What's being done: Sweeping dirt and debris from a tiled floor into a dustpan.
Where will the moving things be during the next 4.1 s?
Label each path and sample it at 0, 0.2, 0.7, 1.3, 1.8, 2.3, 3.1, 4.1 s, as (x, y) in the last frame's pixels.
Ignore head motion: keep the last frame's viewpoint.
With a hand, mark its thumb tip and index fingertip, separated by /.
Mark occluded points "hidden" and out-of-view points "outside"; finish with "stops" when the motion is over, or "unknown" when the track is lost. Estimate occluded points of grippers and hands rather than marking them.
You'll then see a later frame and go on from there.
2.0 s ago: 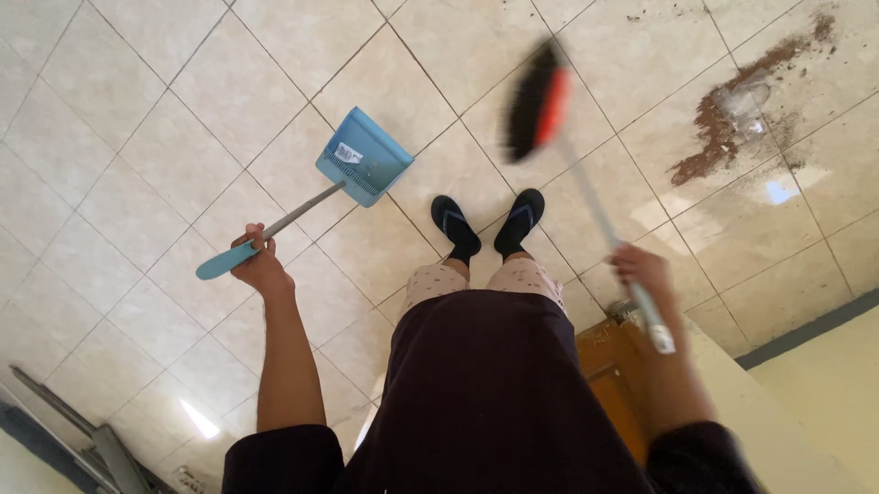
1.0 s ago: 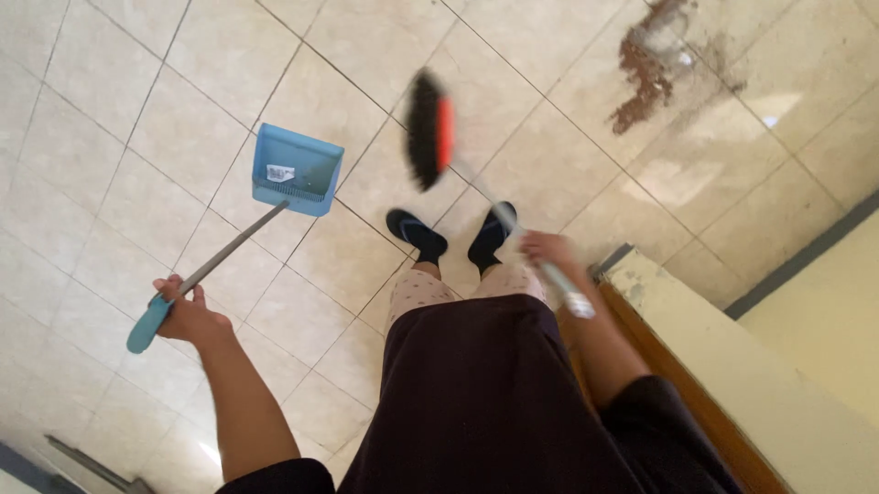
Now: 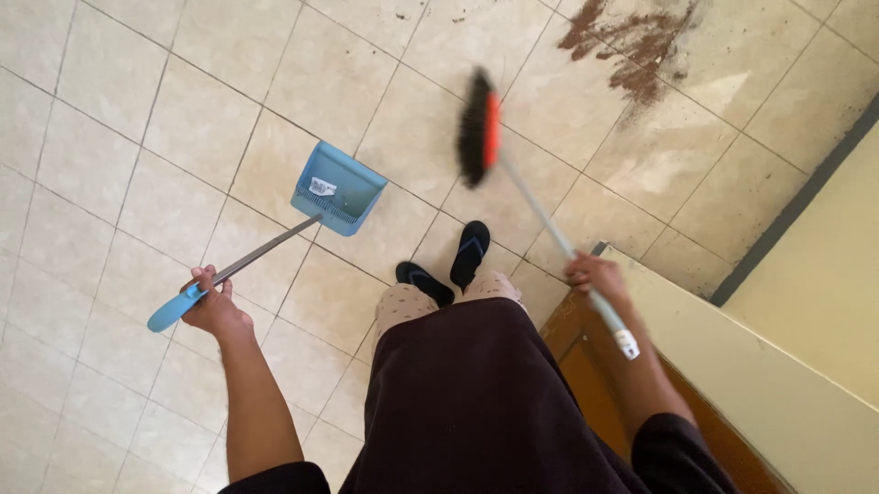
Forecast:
blue long-handled dustpan: (335, 193) (321, 190) (255, 187) (176, 183) (173, 155) (151, 97) (67, 58) outside
red broom with black bristles and pale blue handle: (503, 159) (594, 135) (457, 64) (187, 102) outside outside outside outside
left hand: (196, 270)/(200, 276) (187, 277)/(188, 282) (158, 260)/(164, 266) (90, 284)/(91, 289) (78, 240)/(79, 245) (75, 181)/(64, 177) outside outside
right hand: (579, 261)/(573, 249) (613, 219)/(606, 222) (499, 188)/(498, 187) (276, 145)/(275, 146) (494, 60)/(487, 64) (342, 19)/(344, 24) outside outside

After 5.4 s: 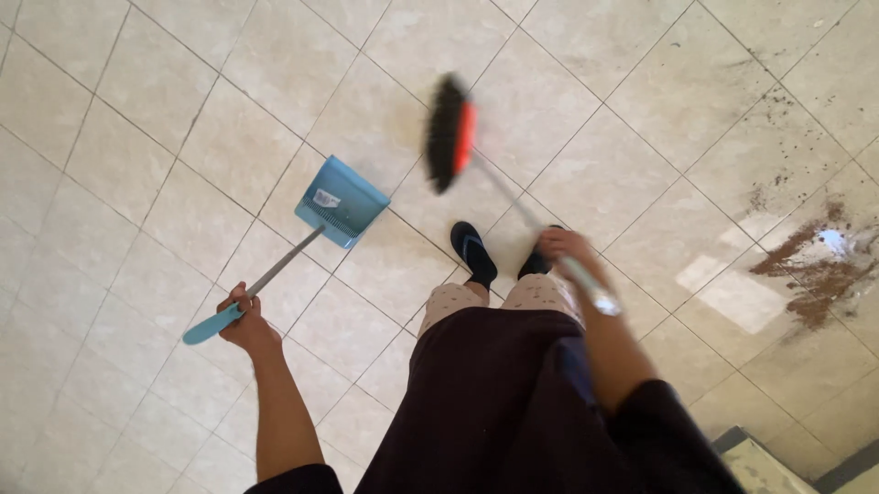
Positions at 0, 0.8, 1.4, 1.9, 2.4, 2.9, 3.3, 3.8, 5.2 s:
blue long-handled dustpan: (339, 207) (404, 132) (500, 32) outside outside outside outside outside outside
red broom with black bristles and pale blue handle: (478, 159) (541, 45) (823, 10) outside outside outside outside outside outside
left hand: (242, 292)/(236, 293) (281, 204)/(283, 208) (356, 75)/(351, 81) outside outside outside outside outside outside
right hand: (557, 235)/(546, 230) (596, 170)/(591, 171) (743, 114)/(737, 116) (654, 61)/(649, 58) (755, 24)/(758, 26) outside outside outside outside

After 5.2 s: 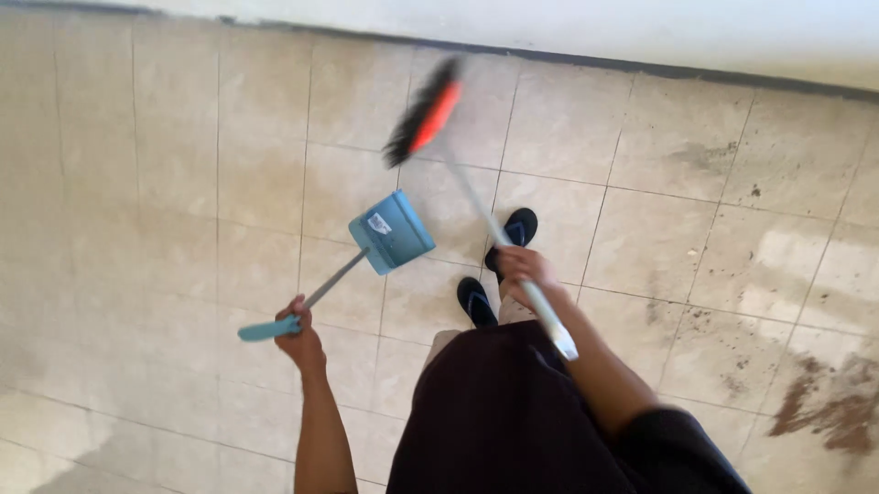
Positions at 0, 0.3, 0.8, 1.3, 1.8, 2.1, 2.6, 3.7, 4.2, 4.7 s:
blue long-handled dustpan: (387, 236) (403, 213) (424, 162) (400, 144) (355, 163) (368, 167) (474, 146) (647, 131) (725, 163) (743, 205)
red broom with black bristles and pale blue handle: (445, 148) (464, 131) (735, 145) (588, 117) (444, 118) (472, 146) (768, 201) outside (742, 295) (673, 347)
left hand: (300, 305)/(296, 302) (302, 269)/(299, 266) (320, 200)/(316, 199) (298, 182)/(293, 179) (251, 201)/(246, 196) (265, 187)/(256, 183) (352, 137)/(345, 139) (556, 64)/(545, 66) (700, 55)/(693, 52) (789, 92)/(806, 87)
right hand: (509, 248)/(501, 247) (512, 207)/(505, 206) (695, 220)/(697, 223) (596, 231)/(584, 224) (476, 214)/(477, 220) (503, 232)/(498, 234) (726, 268)/(717, 269) (775, 301)/(770, 302) (606, 359)/(605, 357) (539, 324)/(541, 334)

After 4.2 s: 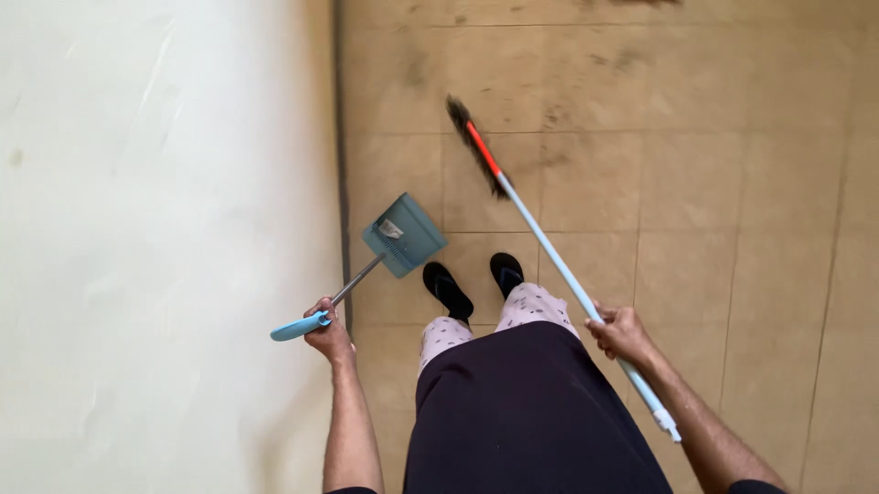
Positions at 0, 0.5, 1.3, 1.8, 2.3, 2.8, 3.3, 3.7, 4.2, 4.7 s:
blue long-handled dustpan: (401, 239) (432, 211) (479, 183) (428, 142) (414, 125) (411, 121) (411, 114) (433, 101) (484, 96) (522, 78)
red broom with black bristles and pale blue handle: (511, 192) (570, 238) (640, 313) (552, 236) (563, 96) (518, 230) (524, 54) (659, 161) (592, 114) (686, 47)
left hand: (325, 299)/(324, 301) (343, 220)/(338, 213) (370, 159)/(365, 158) (338, 127)/(334, 125) (322, 109)/(317, 109) (320, 111)/(316, 110) (325, 101)/(321, 104) (351, 89)/(346, 91) (394, 81)/(385, 85) (426, 59)/(419, 63)
right hand: (587, 319)/(588, 306) (561, 380)/(573, 364) (578, 416)/(586, 406) (503, 264)/(503, 269) (529, 225)/(528, 219) (475, 277)/(473, 282) (507, 179)/(503, 175) (608, 273)/(608, 266) (551, 164)/(552, 167) (677, 196)/(670, 188)

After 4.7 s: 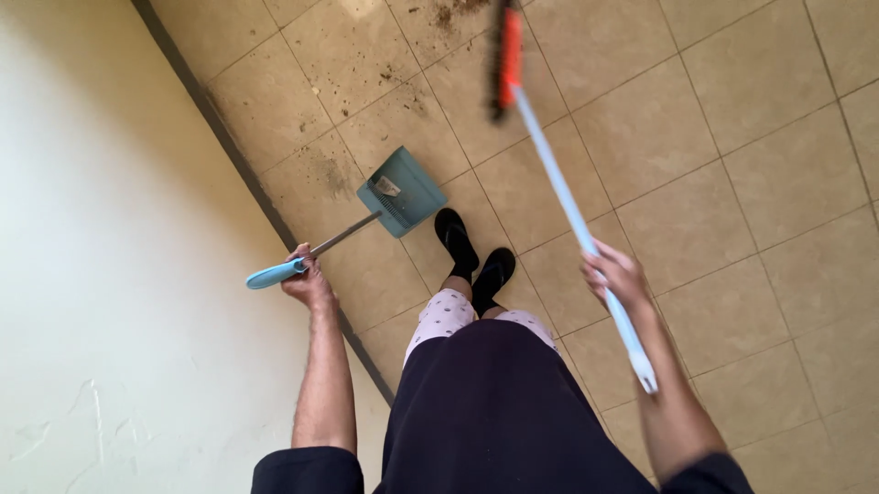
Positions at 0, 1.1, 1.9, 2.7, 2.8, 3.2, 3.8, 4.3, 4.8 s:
blue long-handled dustpan: (398, 196) (372, 143) (399, 111) (428, 54) (427, 50) (401, 23) outside outside outside
red broom with black bristles and pale blue handle: (523, 104) (542, 43) (451, 1) (691, 4) (628, 15) outside outside outside outside
left hand: (305, 245)/(302, 249) (301, 184)/(297, 190) (309, 167)/(309, 174) (339, 108)/(336, 114) (337, 105)/(336, 112) (328, 80)/(329, 87) (333, 31)/(333, 40) (364, 1)/(363, 15) outside
right hand: (586, 254)/(581, 238) (596, 186)/(591, 176) (520, 96)/(510, 92) (666, 101)/(670, 103) (610, 90)/(613, 91) (499, 3)/(499, 1) outside outside outside

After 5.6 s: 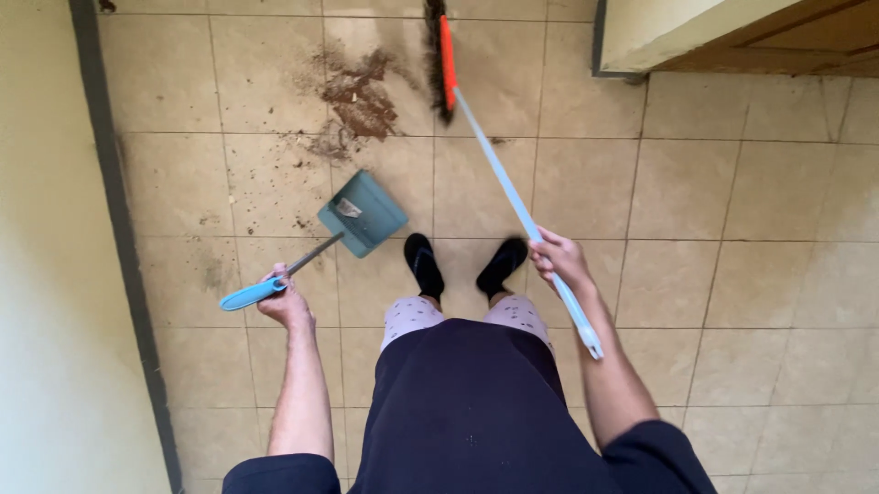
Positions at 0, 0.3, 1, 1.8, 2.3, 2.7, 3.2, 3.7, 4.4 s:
blue long-handled dustpan: (360, 217) (380, 200) (426, 182) (419, 173) (402, 174) (395, 182) (397, 197) (401, 196) (406, 190)
red broom with black bristles and pale blue handle: (464, 106) (604, 131) (592, 138) (604, 100) (604, 107) (595, 92) outside outside (519, 71)
left hand: (278, 264)/(278, 270) (289, 257)/(290, 264) (342, 263)/(344, 274) (352, 228)/(351, 233) (355, 211)/(349, 210) (356, 214)/(348, 211) (354, 222)/(348, 221) stops
right hand: (534, 244)/(532, 225) (647, 283)/(654, 258) (583, 203)/(584, 202) (644, 204)/(639, 187) (630, 197)/(626, 197) (635, 179)/(633, 184) (685, 134)/(683, 99) (652, 201)/(652, 153) (626, 220)/(626, 189)

